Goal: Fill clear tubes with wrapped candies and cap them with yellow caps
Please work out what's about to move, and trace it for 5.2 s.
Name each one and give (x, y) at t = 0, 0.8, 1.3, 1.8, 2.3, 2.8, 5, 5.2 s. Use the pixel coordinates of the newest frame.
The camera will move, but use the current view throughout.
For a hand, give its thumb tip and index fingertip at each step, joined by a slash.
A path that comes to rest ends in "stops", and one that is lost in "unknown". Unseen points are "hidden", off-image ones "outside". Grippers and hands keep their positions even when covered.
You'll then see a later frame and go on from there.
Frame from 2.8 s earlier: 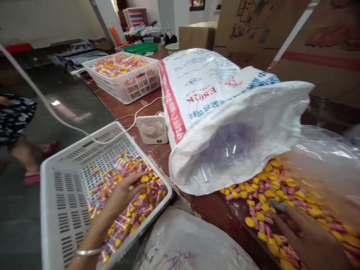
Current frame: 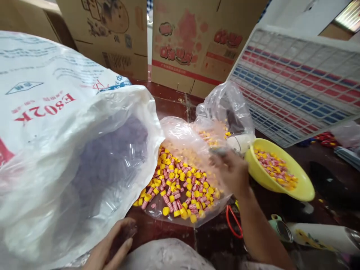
clear tube: (127, 229) (139, 227) (143, 231) (123, 238) (102, 246) (122, 241) hidden hidden
yellow cap with pink candy: hidden (171, 195) (145, 213) (111, 208) (111, 232) (124, 229) hidden hidden
clear tube: hidden hidden hidden hidden (126, 221) (137, 236) hidden hidden
yellow cap with pink candy: hidden hidden hidden hidden (144, 204) (138, 218) hidden hidden
left hand: (130, 242)/(133, 222) (145, 226)/(147, 222) (147, 218)/(148, 219) (112, 207)/(111, 203) (120, 229)/(125, 218) (136, 228)/(142, 224) unknown
right hand: (211, 157)/(211, 155) (163, 198)/(163, 196) (137, 245)/(141, 213) (150, 201)/(154, 199) (146, 204)/(150, 197) (125, 254)/(134, 217) (155, 199)/(150, 199) (156, 201)/(155, 199)

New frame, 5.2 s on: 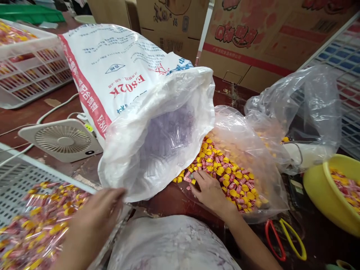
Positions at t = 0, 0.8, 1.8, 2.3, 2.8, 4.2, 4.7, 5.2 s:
clear tube: hidden (181, 204) (176, 200) (174, 197) (168, 184) (173, 211) (155, 208) hidden
yellow cap with pink candy: hidden (186, 191) (174, 169) (175, 189) (169, 177) (178, 220) (154, 199) hidden
clear tube: hidden hidden hidden (187, 201) (175, 183) (184, 206) (164, 204) hidden
yellow cap with pink candy: hidden hidden hidden (188, 186) (175, 175) (189, 215) (163, 196) hidden
clear tube: hidden hidden hidden hidden hidden (198, 209) (173, 209) hidden
yellow cap with pink candy: hidden hidden hidden hidden hidden (194, 189) (171, 198) hidden
left hand: (122, 198)/(126, 191) (187, 200)/(187, 199) (176, 167)/(182, 163) (191, 193)/(191, 195) (185, 182)/(180, 182) (190, 208)/(203, 204) (171, 205)/(173, 201) unknown
right hand: (192, 183)/(192, 181) (188, 191)/(186, 189) (201, 173)/(200, 173) (180, 210)/(185, 183) (191, 192)/(200, 172) (200, 183)/(194, 184) (166, 235)/(172, 193) (212, 205)/(211, 207)

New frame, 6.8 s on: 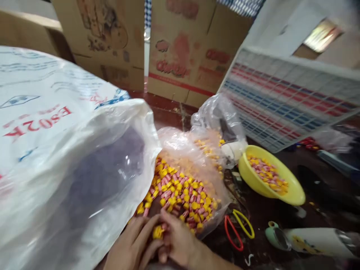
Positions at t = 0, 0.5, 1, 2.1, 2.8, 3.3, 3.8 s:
clear tube: hidden hidden hidden (144, 254) hidden hidden (126, 245)
yellow cap with pink candy: hidden hidden hidden (145, 237) (130, 194) (123, 223) (128, 235)
clear tube: hidden hidden hidden hidden hidden (132, 215) (142, 244)
yellow cap with pink candy: hidden hidden hidden hidden hidden (160, 215) (144, 224)
right hand: (161, 207)/(152, 223) (241, 120)/(237, 123) (193, 199)/(193, 199) outside/(145, 234) (180, 230)/(179, 227) (160, 216)/(166, 210) (131, 257)/(139, 219)

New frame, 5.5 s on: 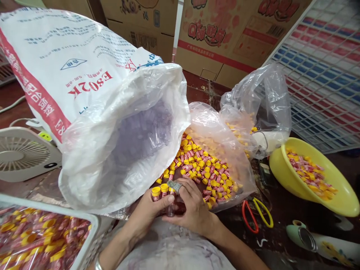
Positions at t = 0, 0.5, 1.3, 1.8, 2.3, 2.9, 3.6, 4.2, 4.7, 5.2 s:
clear tube: hidden hidden hidden hidden (173, 195) (168, 204) hidden hidden (144, 201) (144, 218)
yellow cap with pink candy: hidden hidden hidden (202, 178) (183, 180) (168, 190) (139, 173) (142, 178) (151, 196) (147, 209)
clear tube: hidden hidden hidden hidden hidden hidden hidden hidden (159, 206) (152, 218)
yellow cap with pink candy: hidden hidden hidden hidden hidden hidden hidden (190, 180) (161, 189) (157, 209)
right hand: (161, 220)/(169, 188) (219, 202)/(222, 190) (210, 184)/(210, 179) (201, 181)/(203, 176) (186, 183)/(187, 178) (162, 211)/(166, 187) (204, 190)/(201, 189) (191, 183)/(192, 179) (158, 211)/(159, 188) (191, 201)/(193, 180)

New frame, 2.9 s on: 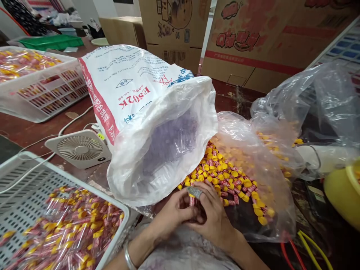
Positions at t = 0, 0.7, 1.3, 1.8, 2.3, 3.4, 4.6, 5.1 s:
clear tube: (192, 211) hidden hidden (170, 203) (167, 219) (183, 215) hidden hidden
yellow cap with pink candy: (192, 197) (165, 175) (166, 179) (176, 199) (170, 211) (186, 208) hidden hidden
clear tube: hidden hidden hidden (184, 211) (175, 221) (190, 219) hidden hidden
yellow cap with pink candy: hidden hidden (216, 191) (186, 194) (179, 213) (195, 212) hidden hidden
yellow cap with pink candy: hidden hidden hidden hidden hidden hidden (231, 212) (220, 203)
left hand: (202, 211)/(201, 203) (162, 173)/(170, 167) (166, 179)/(171, 175) (187, 205)/(187, 205) (185, 218)/(178, 214) (202, 226)/(196, 218) (123, 195)/(131, 187) (176, 198)/(178, 194)
right hand: (185, 216)/(190, 193) (230, 205)/(226, 203) (216, 195)/(218, 190) (183, 216)/(185, 193) (216, 214)/(219, 192) (214, 211)/(212, 205) (233, 213)/(232, 201) (226, 206)/(229, 202)

